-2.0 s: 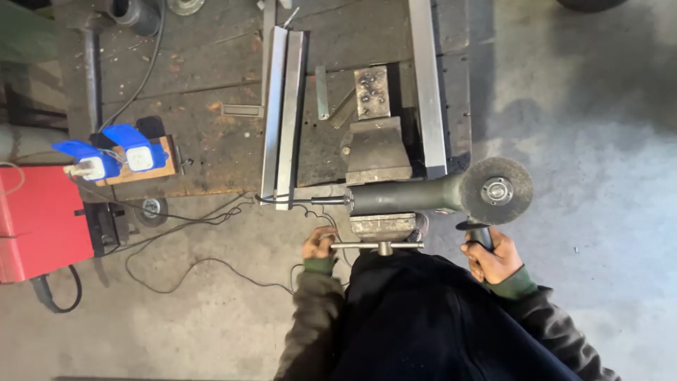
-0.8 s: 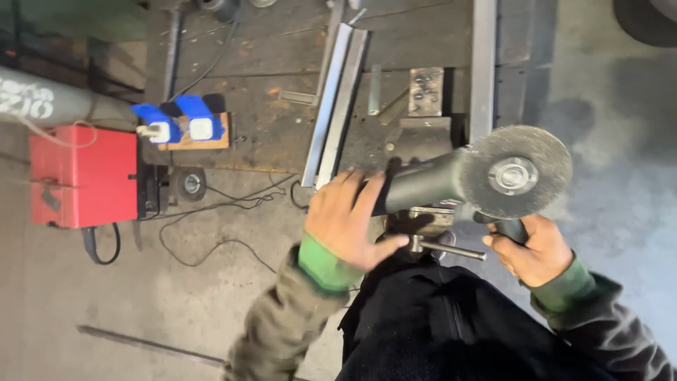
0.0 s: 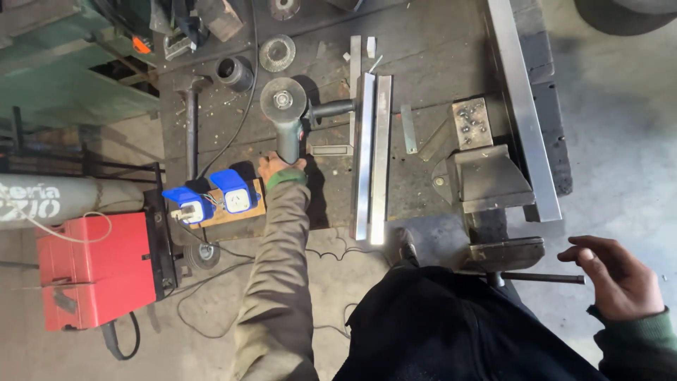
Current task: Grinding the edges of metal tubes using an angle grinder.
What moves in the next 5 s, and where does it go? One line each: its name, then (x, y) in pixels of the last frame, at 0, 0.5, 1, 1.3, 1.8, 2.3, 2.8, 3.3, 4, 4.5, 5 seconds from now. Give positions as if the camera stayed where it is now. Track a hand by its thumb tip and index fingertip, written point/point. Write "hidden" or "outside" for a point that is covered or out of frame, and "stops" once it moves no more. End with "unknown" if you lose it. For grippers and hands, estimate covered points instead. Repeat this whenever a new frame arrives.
dark green angle grinder: (287, 128) (283, 127) (276, 133) (320, 178) (525, 229) (524, 228) (538, 221) (533, 220) (528, 225) (524, 228) (519, 227)
dark cutting disc: (284, 101) (272, 102) (262, 103) (303, 138) (592, 215) (595, 222) (609, 210) (604, 211) (597, 216) (592, 220) (589, 218)
round metal lock nut: (284, 101) (272, 102) (262, 103) (301, 139) (592, 213) (597, 222) (609, 210) (606, 210) (598, 215) (592, 221) (590, 218)
steel vise handle: (524, 277) (514, 275) (506, 276) (510, 281) (510, 281) (510, 281) (496, 274) (498, 276) (479, 287) (475, 290) (477, 281)
left hand: (301, 162)/(280, 158) (297, 155)/(270, 152) (292, 159)/(273, 161) (333, 222)/(309, 211) (499, 255)/(498, 216) (504, 318)/(493, 323) (442, 269)/(448, 283) (467, 287)/(464, 289) (472, 290)/(466, 281) (485, 286)/(472, 268) (459, 286)/(440, 281)
right hand: (584, 257)/(577, 244) (565, 282)/(568, 266) (575, 281)/(577, 274) (580, 280)/(571, 272) (577, 274)/(574, 254) (565, 283)/(577, 274) (582, 272)/(590, 259) (579, 273)/(583, 258) (568, 275)/(575, 265) (563, 278)/(568, 268) (562, 275)/(566, 264)

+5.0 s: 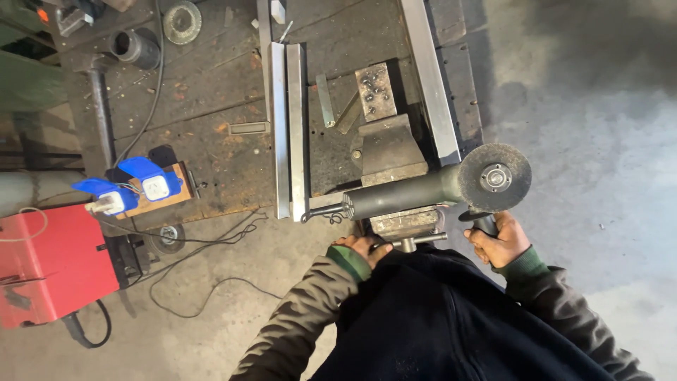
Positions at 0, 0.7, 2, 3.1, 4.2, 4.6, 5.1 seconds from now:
steel vise handle: (408, 242) (400, 244) (400, 243) (399, 247) (399, 242) (402, 243) (394, 236)
left hand: (388, 249)/(375, 244) (371, 252)/(363, 254) (377, 256)/(364, 259) (387, 223)/(373, 189) (360, 253)/(352, 249) (368, 251)/(360, 245) (364, 237)/(348, 219)
right hand: (469, 234)/(474, 223) (471, 232)/(476, 219) (458, 226)/(472, 235) (429, 218)/(437, 211) (454, 223)/(466, 243) (457, 227)/(477, 238) (459, 229)/(476, 242)

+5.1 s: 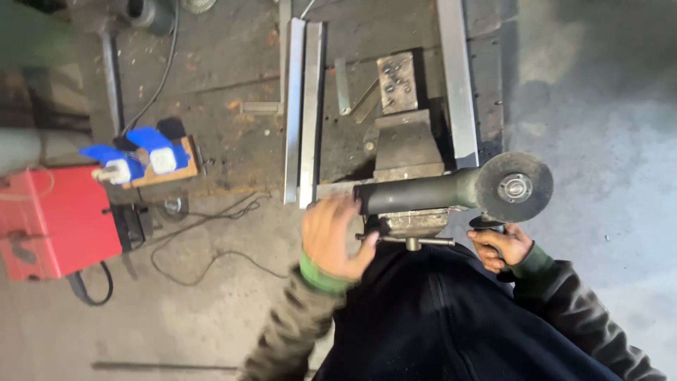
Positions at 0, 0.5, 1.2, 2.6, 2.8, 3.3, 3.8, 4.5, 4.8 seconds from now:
dark green angle grinder: (450, 192) (452, 192) (453, 195) (458, 182) (456, 179) (453, 181) (459, 177) (459, 192) (463, 188)
dark cutting disc: (514, 187) (517, 189) (524, 194) (529, 186) (526, 183) (523, 183) (521, 177) (524, 192) (526, 185)
round metal lock nut: (515, 188) (518, 190) (525, 195) (530, 189) (527, 186) (524, 185) (521, 179) (525, 192) (527, 185)
steel vise handle: (407, 240) (413, 250) (422, 243) (356, 236) (372, 243) (382, 247) (404, 232) stops
left hand: (376, 238)/(362, 217) (408, 228)/(420, 218) (401, 244)/(421, 251) (349, 243)/(360, 240) (344, 247)/(354, 243) (348, 255)/(354, 241) (349, 237)/(346, 228) (392, 205)/(393, 175) (370, 234)/(361, 224)
right hand: (473, 235)/(490, 251) (475, 236)/(489, 251) (488, 241)/(481, 244) (488, 245)/(492, 246) (486, 240)/(492, 247) (484, 234)/(494, 246) (491, 228)/(481, 224) (497, 224)/(482, 223) (499, 219)/(487, 225)

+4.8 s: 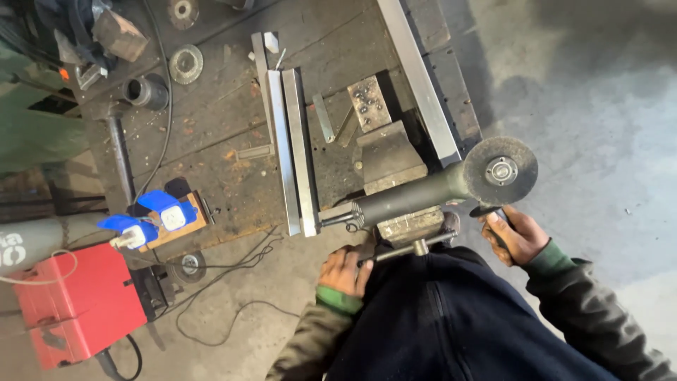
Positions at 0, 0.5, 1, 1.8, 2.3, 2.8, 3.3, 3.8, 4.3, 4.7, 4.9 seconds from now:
dark green angle grinder: (439, 189) (451, 186) (457, 194) (452, 194) (456, 202) (456, 202) (456, 202) (435, 197) (415, 194) (404, 190) (408, 195)
dark cutting disc: (500, 170) (507, 164) (514, 171) (509, 169) (506, 173) (506, 173) (524, 196) (547, 179) (553, 191) (592, 174) (591, 180)
round metal lock nut: (501, 170) (507, 164) (514, 171) (510, 169) (506, 173) (506, 173) hidden hidden hidden (539, 171) (540, 176)
steel vise handle: (407, 250) (414, 242) (414, 246) (410, 246) (436, 249) stops
left hand: (369, 261)/(359, 253) (384, 259)/(372, 273) (388, 260)/(378, 272) (376, 266)/(365, 264) (369, 238)/(359, 227) (423, 226)/(413, 183) (515, 227)/(563, 189) (575, 197)/(570, 143) (570, 198)/(574, 170) (547, 200)/(530, 178) (569, 201)/(553, 163)
right hand: (492, 213)/(484, 222) (494, 208)/(490, 222) (495, 210)/(489, 221) (491, 209)/(484, 220) (494, 198)/(472, 212) (548, 199)/(532, 189) (511, 194)/(505, 179) (497, 179)/(489, 169) (482, 168)/(474, 161) (476, 167)/(468, 163) (482, 169)/(472, 168)

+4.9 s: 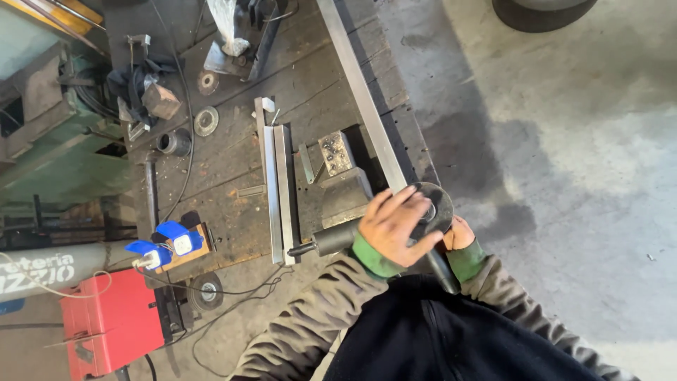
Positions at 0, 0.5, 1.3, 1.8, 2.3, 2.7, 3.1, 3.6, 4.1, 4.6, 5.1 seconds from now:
dark green angle grinder: (368, 230) (370, 231) (370, 219) (370, 209) (370, 209) (370, 209) (370, 209) (370, 209) (370, 209) (369, 230) (374, 224)
dark cutting disc: (423, 211) (421, 212) (313, 215) (240, 179) stops
mesh-backed flap disc: (206, 121) (206, 121) (206, 121) (206, 121) (231, 101) (347, 180) (429, 200) (435, 204) (438, 209) (431, 202) (432, 206)
round metal lock nut: (425, 211) (422, 211) hidden hidden hidden hidden hidden hidden hidden (437, 198) (441, 199)
left hand: (436, 230)/(424, 199) (434, 221)/(434, 205) (297, 222)/(292, 237) (230, 129)/(218, 141) (227, 102)/(222, 107) (345, 182)/(343, 193) (411, 200)/(398, 210) (420, 197)/(407, 205) (394, 191)/(392, 192) (438, 201)/(445, 194) (444, 205)/(441, 196)
right hand: (442, 210)/(436, 208) (445, 216)/(438, 213) (365, 215)/(356, 195) unknown

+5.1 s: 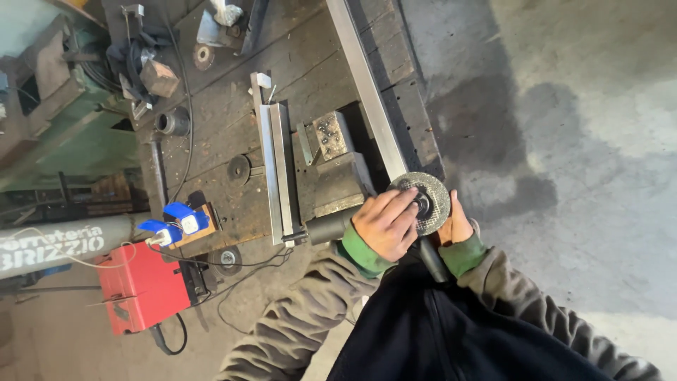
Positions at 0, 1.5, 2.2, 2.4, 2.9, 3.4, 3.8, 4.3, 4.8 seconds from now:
dark green angle grinder: (365, 218) (383, 227) (370, 220) (370, 220) (369, 222) (371, 219) (373, 222) (374, 216) (374, 211)
left hand: (419, 215)/(417, 203) (421, 221)/(422, 194) (434, 226)/(422, 210) (437, 222)/(426, 211) (428, 218)/(420, 213) (435, 216)/(444, 192) (434, 214)/(425, 201) (426, 203)/(424, 195) (432, 194)/(427, 191)
right hand: (456, 186)/(428, 185) (442, 193)/(436, 188) (454, 192)/(429, 189) (462, 189)/(429, 188) (459, 182)/(425, 185) (461, 183)/(428, 188) (464, 186)/(427, 188) (439, 202)/(434, 192) (450, 195)/(451, 189)

